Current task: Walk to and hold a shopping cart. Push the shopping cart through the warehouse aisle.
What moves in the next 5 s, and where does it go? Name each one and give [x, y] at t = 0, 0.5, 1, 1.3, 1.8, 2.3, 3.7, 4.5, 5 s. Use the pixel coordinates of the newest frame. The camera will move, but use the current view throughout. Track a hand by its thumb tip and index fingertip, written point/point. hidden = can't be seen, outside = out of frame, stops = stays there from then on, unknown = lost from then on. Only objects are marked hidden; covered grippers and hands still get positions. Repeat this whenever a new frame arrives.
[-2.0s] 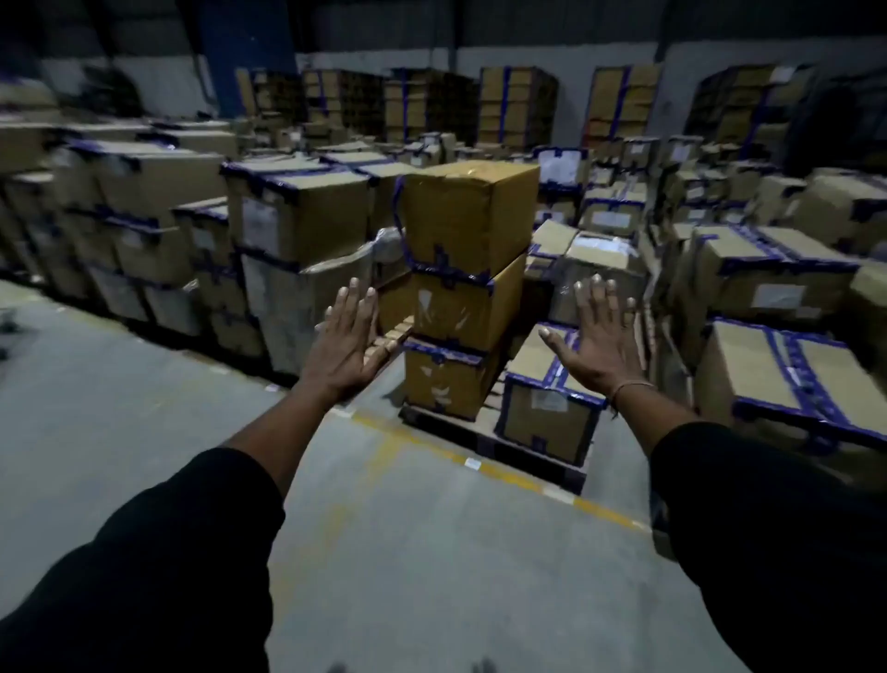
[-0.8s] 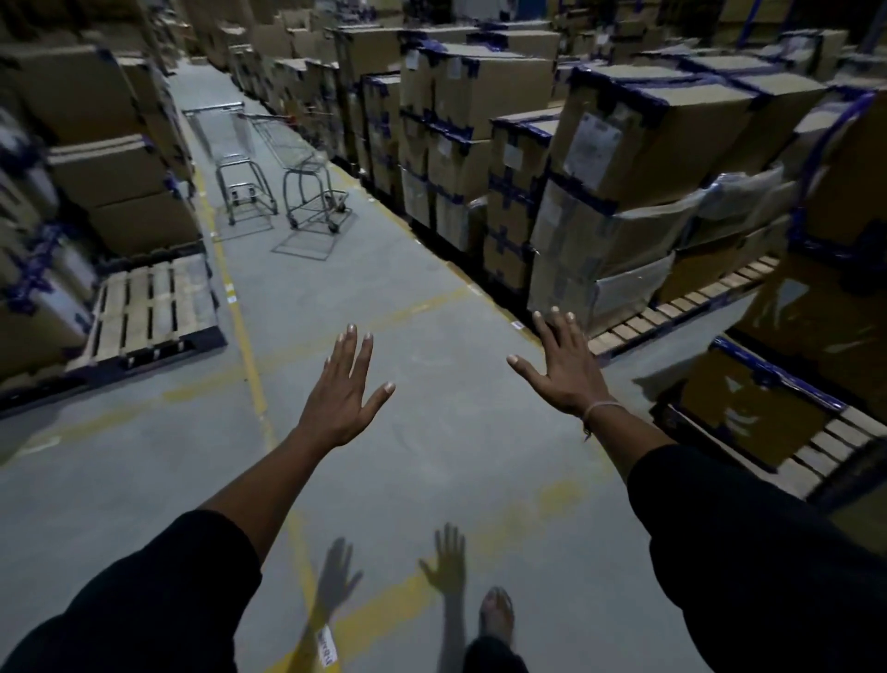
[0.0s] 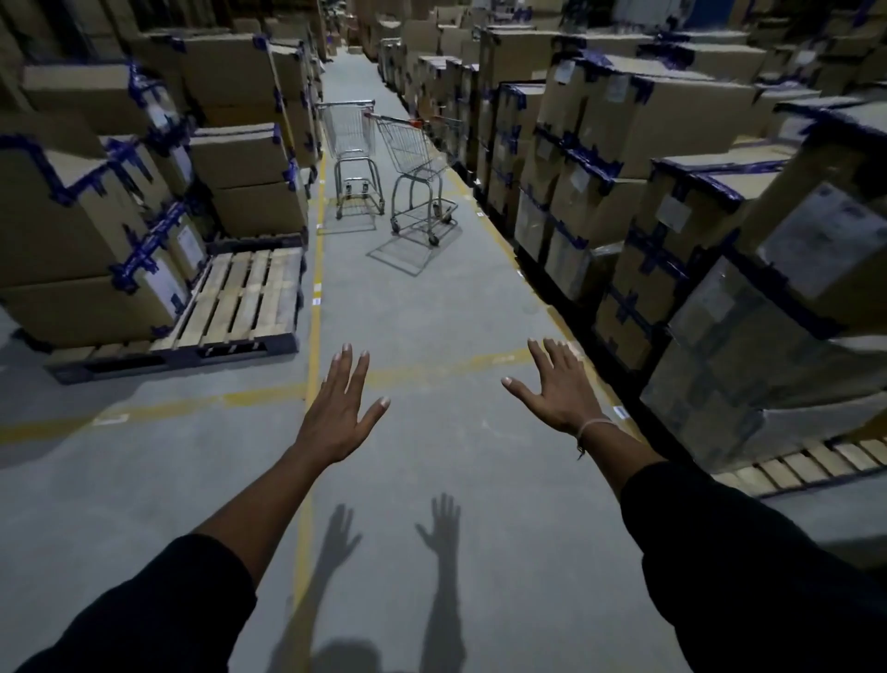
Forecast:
wire shopping cart with orange handle ends: [417, 168] [417, 168] [417, 168] [417, 168] [417, 168] [417, 168] [428, 163] [430, 170] [434, 177]
left hand: [383, 399]/[362, 352] [346, 281]/[336, 252] [353, 224]/[346, 204] [359, 191]/[351, 177] [356, 162]/[348, 152] [343, 134]/[340, 124] [375, 107]/[379, 106] [374, 112]/[370, 122] [370, 122]/[366, 127]
right hand: [509, 375]/[534, 337] [432, 263]/[456, 247] [415, 213]/[435, 202] [413, 180]/[429, 174] [398, 152]/[410, 148] [378, 124]/[394, 126] [385, 110]/[399, 117] [382, 117]/[388, 126] [373, 120]/[378, 130]

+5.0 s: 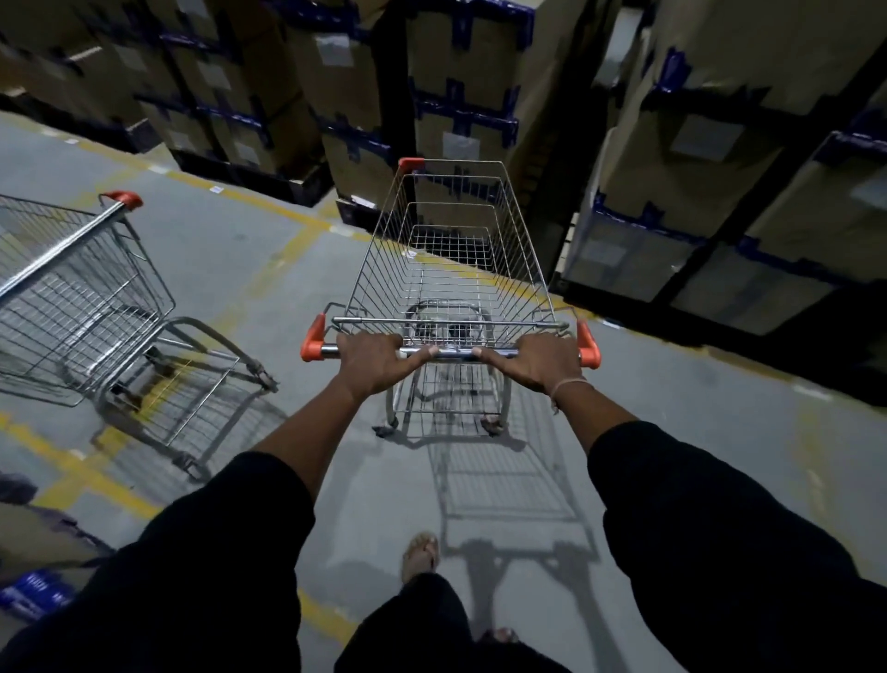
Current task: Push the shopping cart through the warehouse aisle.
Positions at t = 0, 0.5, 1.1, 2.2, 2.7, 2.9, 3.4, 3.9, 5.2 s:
wire shopping cart with orange handle ends: [448, 289] [541, 301] [675, 357] outside outside outside outside outside outside
left hand: [434, 353]/[391, 364] [516, 364]/[464, 364] [626, 396]/[569, 375] outside/[856, 463] outside outside outside outside outside
right hand: [476, 355]/[529, 375] [553, 378]/[603, 417] [662, 429]/[703, 493] outside outside outside outside outside unknown

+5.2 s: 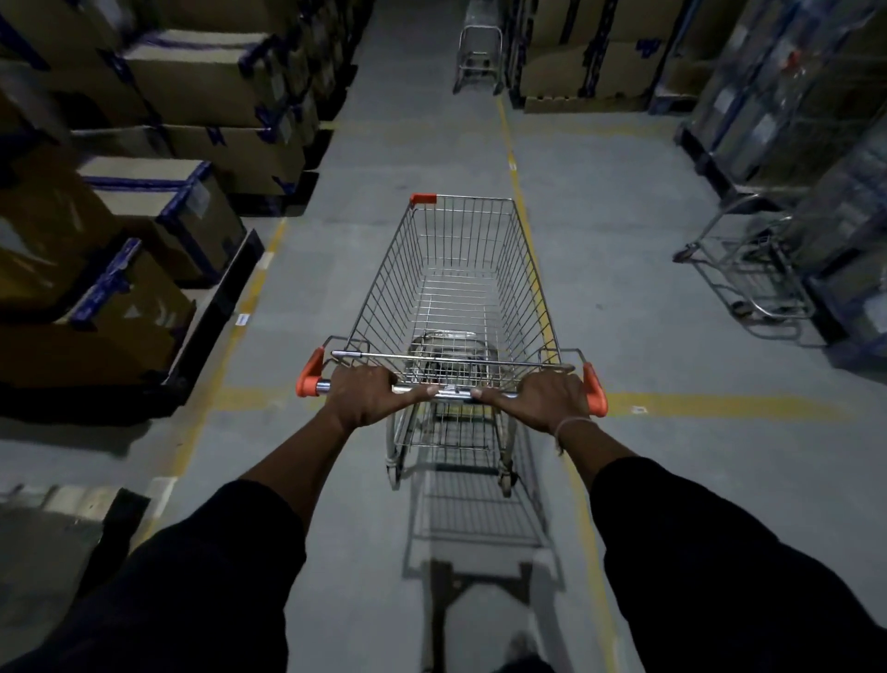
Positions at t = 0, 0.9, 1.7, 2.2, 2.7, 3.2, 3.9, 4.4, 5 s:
wire shopping cart with orange handle ends: [455, 322] [446, 144] [435, 62] [434, 34] [427, 12] outside outside outside outside
left hand: [431, 396]/[376, 407] [432, 185]/[400, 204] [426, 95]/[401, 104] [427, 61]/[405, 74] [425, 37]/[407, 50] [421, 17]/[405, 27] [427, 2]/[416, 13] outside/[424, 4] outside
right hand: [473, 397]/[531, 414] [456, 181]/[494, 204] [444, 89]/[473, 109] [443, 58]/[468, 73] [440, 33]/[462, 47] [434, 13]/[453, 22] outside/[452, 2] outside outside

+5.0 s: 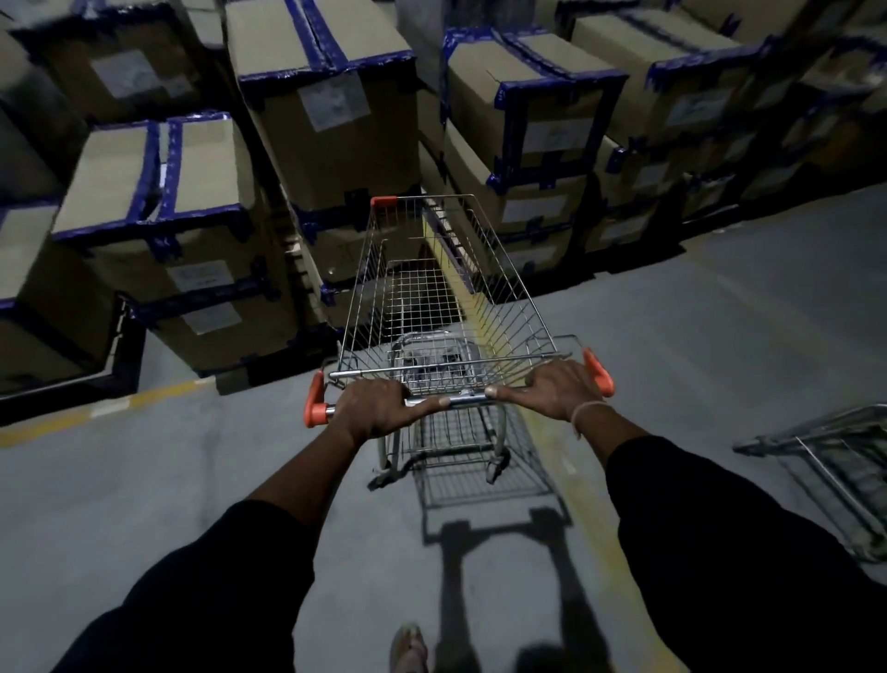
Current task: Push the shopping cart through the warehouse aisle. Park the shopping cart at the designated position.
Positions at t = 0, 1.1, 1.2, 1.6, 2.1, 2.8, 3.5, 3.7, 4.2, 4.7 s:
wire shopping cart with orange handle ends: [438, 322] [420, 313] [420, 312] [420, 313] [424, 313] [427, 323] stops
wire shopping cart with orange handle ends: [836, 465] [836, 465] [836, 465] [836, 465] [836, 465] [836, 465] [836, 465] [836, 465] outside outside
left hand: [444, 404]/[389, 417] [515, 381]/[453, 405] [512, 379]/[444, 400] [512, 379]/[449, 416] [511, 381]/[442, 403] [627, 368]/[593, 339] outside outside outside outside
right hand: [490, 390]/[544, 403] [548, 360]/[594, 363] [545, 361]/[595, 364] [541, 363]/[578, 365] [545, 361]/[584, 366] [682, 354]/[699, 322] outside outside outside outside

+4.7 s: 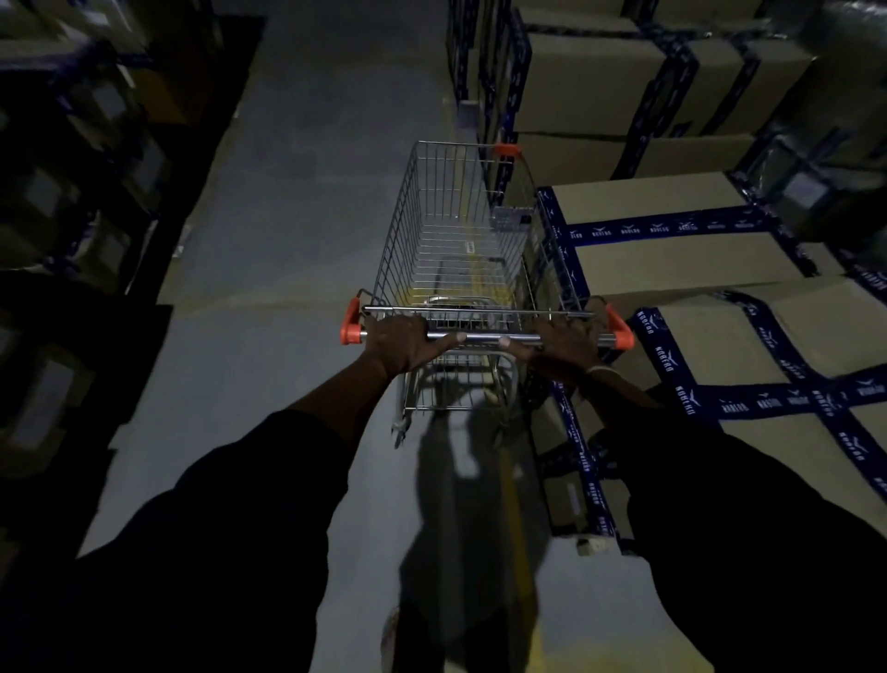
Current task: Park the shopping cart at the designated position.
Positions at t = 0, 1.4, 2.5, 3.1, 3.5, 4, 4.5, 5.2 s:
wire shopping cart with orange handle ends: [468, 271] [427, 470] outside outside outside hidden hidden hidden
left hand: [461, 336]/[413, 351] [411, 592]/[334, 605] outside outside outside unknown
right hand: [500, 339]/[528, 333] [446, 578]/[519, 553] outside outside outside unknown

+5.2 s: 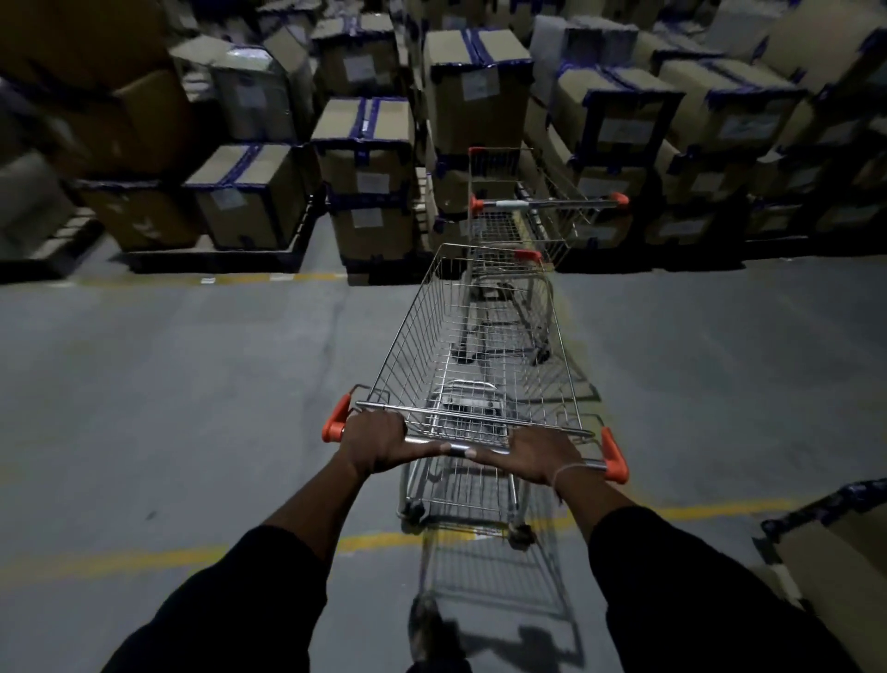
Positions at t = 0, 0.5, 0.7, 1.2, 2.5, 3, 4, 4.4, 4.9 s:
wire shopping cart with orange handle ends: [478, 368] [402, 343] [384, 307] [361, 238] [378, 162] [374, 151] [378, 156] [375, 156] [342, 178]
left hand: [446, 450]/[385, 451] [395, 425]/[337, 442] [381, 388]/[328, 405] [361, 296]/[331, 319] [368, 208]/[350, 225] [367, 194]/[349, 209] [368, 199]/[354, 216] [325, 220]/[311, 213] [190, 284]/[155, 283]
right hand: [467, 455]/[520, 464] [416, 423]/[471, 426] [401, 385]/[452, 390] [388, 294]/[425, 304] [395, 211]/[415, 218] [391, 199]/[412, 210] [394, 202]/[416, 213] [348, 207]/[362, 203] [224, 240]/[226, 229]

